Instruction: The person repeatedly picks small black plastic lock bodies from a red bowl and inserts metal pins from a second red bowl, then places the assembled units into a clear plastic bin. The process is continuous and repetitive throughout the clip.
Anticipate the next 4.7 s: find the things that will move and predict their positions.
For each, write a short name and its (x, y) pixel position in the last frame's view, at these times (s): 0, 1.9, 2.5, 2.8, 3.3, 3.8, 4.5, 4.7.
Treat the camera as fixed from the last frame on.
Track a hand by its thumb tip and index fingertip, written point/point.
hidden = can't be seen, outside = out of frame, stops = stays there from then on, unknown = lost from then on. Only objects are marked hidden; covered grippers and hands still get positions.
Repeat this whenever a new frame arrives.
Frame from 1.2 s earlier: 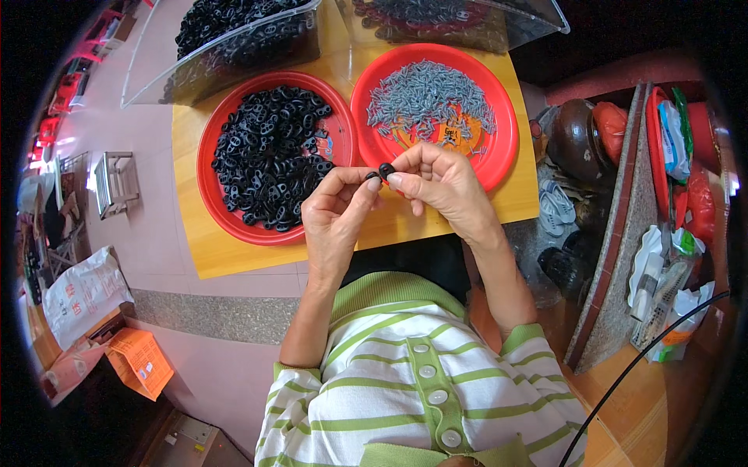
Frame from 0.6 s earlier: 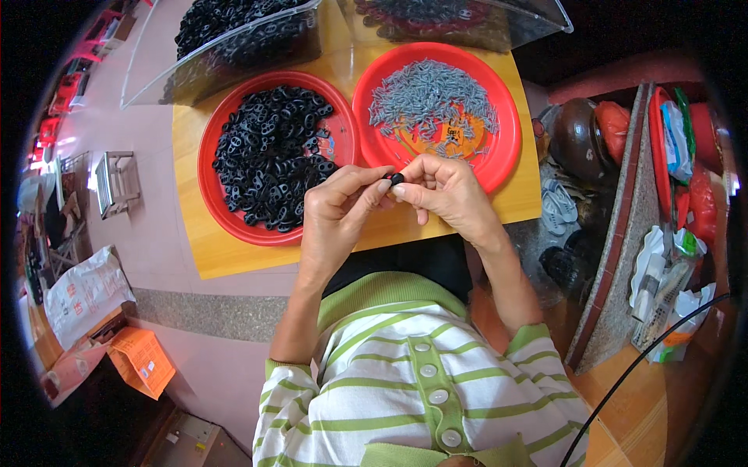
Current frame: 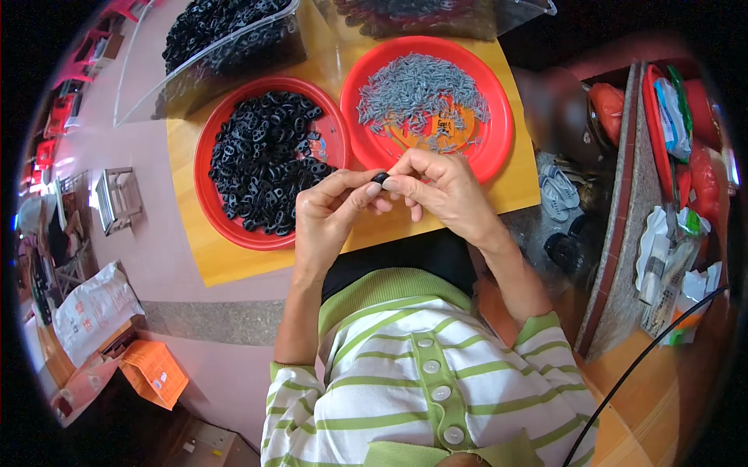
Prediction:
left hand: (373, 189)/(381, 177) (364, 176)/(373, 174) (369, 182)/(367, 157) (362, 181)/(358, 160) (362, 181)/(360, 161) (356, 178)/(354, 162) (366, 193)/(359, 174) (366, 195)/(362, 181)
right hand: (392, 182)/(392, 189) (390, 171)/(387, 164) (391, 177)/(388, 167) (383, 191)/(384, 161) (384, 189)/(384, 160) (381, 189)/(376, 161) (380, 190)/(377, 167) (381, 192)/(381, 175)

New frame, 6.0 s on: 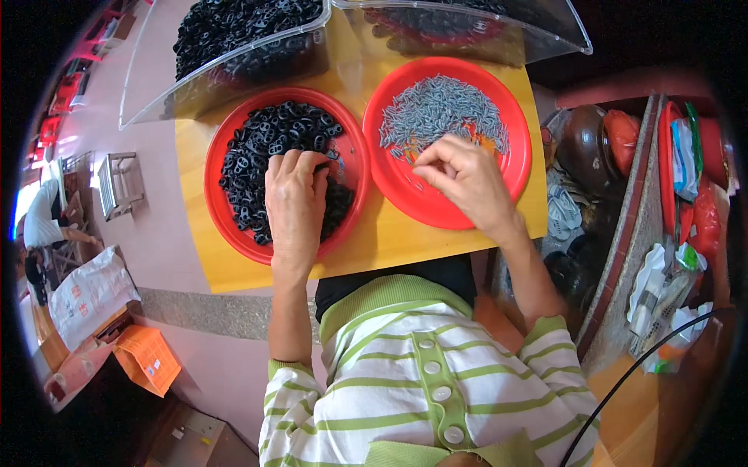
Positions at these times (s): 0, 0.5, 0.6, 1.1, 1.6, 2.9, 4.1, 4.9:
black plastic lock body: hidden (347, 203) (354, 209) (383, 227) (389, 224) (384, 211) (384, 213) (384, 218)
left hand: (323, 170)/(321, 161) (341, 208)/(343, 190) (348, 214)/(351, 197) (379, 233)/(384, 220) (382, 231)/(391, 214) (378, 219)/(380, 200) (380, 220)/(390, 219) (383, 224)/(394, 221)
right hand: (425, 167)/(429, 162) (413, 175)/(421, 171) (414, 171)/(422, 167) (427, 177)/(431, 169) (427, 198)/(423, 191) (406, 233)/(404, 226) (400, 216)/(398, 210) (403, 220)/(398, 213)

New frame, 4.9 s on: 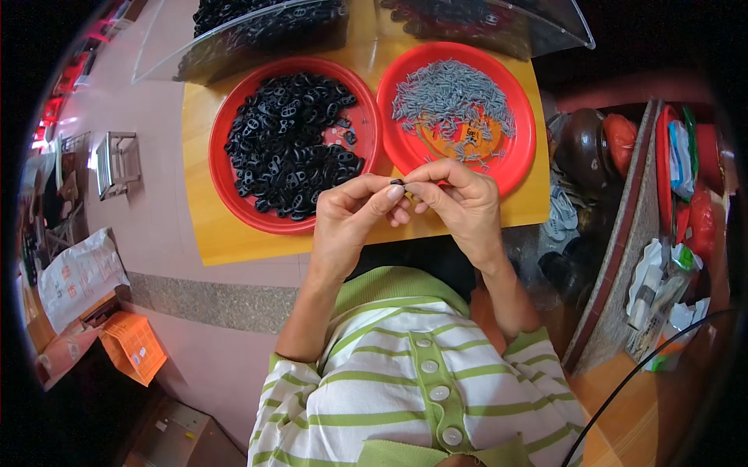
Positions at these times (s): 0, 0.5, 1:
black plastic lock body: (396, 183) (357, 179) (360, 185)
small grey metal pin: (406, 188) (368, 180) (371, 184)
left hand: (395, 189)/(405, 188) (355, 185)/(365, 183) (358, 189)/(370, 187)
right hand: (416, 185)/(411, 178) (362, 125)/(359, 115) (343, 114)/(339, 106)

